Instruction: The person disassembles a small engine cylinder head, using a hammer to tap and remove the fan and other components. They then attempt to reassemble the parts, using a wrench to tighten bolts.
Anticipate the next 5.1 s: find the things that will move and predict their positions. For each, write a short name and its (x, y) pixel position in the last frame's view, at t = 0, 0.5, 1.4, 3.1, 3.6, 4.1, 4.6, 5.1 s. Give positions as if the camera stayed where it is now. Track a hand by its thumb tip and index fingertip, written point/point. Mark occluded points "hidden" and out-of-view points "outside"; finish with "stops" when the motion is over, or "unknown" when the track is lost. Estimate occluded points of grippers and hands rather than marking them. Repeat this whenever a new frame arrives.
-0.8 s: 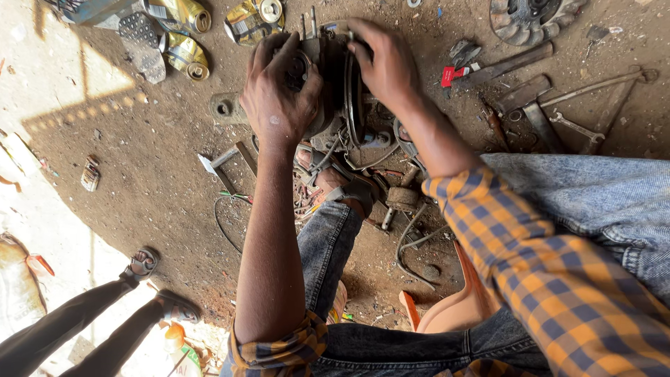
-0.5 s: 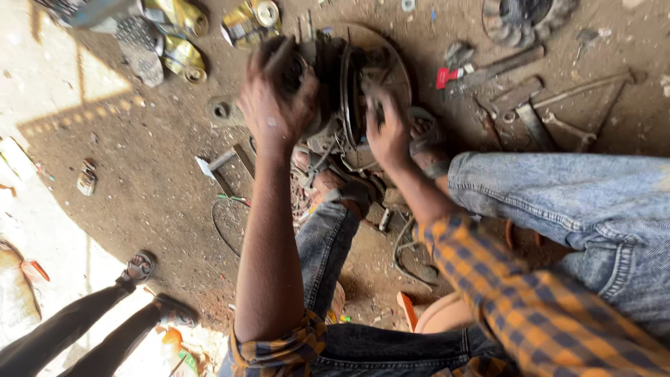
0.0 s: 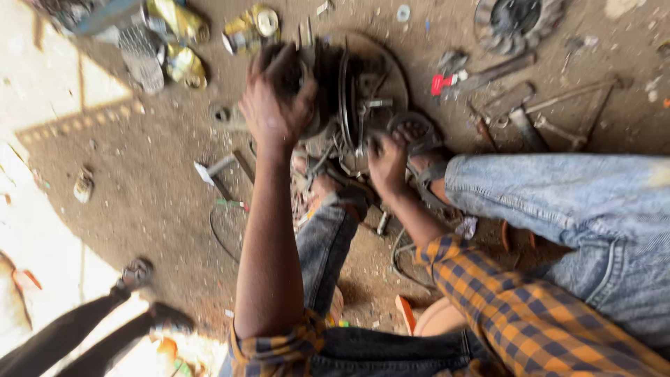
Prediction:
small engine block with studs: (312, 96) (316, 96) (319, 85) (315, 95) (314, 94) (306, 112) (317, 91) (317, 91)
slim metal wrench: hidden (361, 148) (406, 118) hidden hidden (365, 121) (384, 59) (354, 62)
left hand: (309, 80)/(291, 48) (307, 73)/(291, 44) (311, 61)/(291, 32) (377, 114)/(391, 114) (377, 116)/(391, 122) (389, 144)/(394, 143) (389, 132)/(392, 126) (385, 119)/(391, 123)
right hand: (366, 146)/(368, 136) (359, 144)/(356, 142) (408, 99)/(403, 97) (350, 25)/(365, 37) (355, 78)/(354, 65) (380, 148)/(374, 149) (385, 53)/(376, 40) (346, 52)/(338, 42)

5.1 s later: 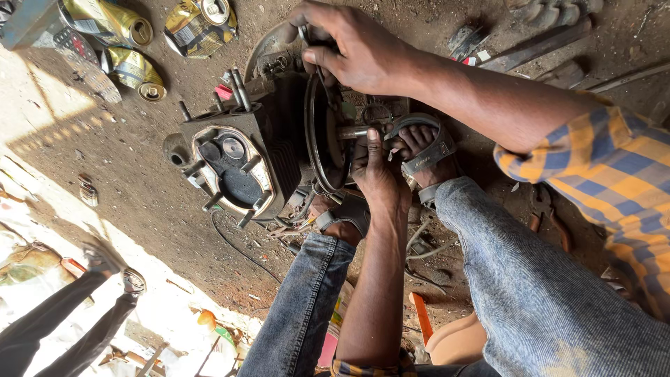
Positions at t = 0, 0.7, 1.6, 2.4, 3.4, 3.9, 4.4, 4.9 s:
slim metal wrench: (317, 68) hidden (326, 61) (303, 67) (355, 110) hidden hidden hidden
left hand: (372, 132)/(382, 131) (375, 134)/(380, 130) (385, 148)/(388, 139) (384, 151)/(389, 143) (382, 153)/(385, 147) (385, 152)/(389, 147) (387, 154)/(387, 148) (387, 158)/(385, 149)
right hand: (304, 55)/(289, 42) (324, 142)/(318, 144) (322, 62)/(310, 49) (305, 75)/(280, 45) (349, 111)/(348, 99) (351, 103)/(350, 90) (358, 95)/(354, 94) (347, 108)/(348, 93)

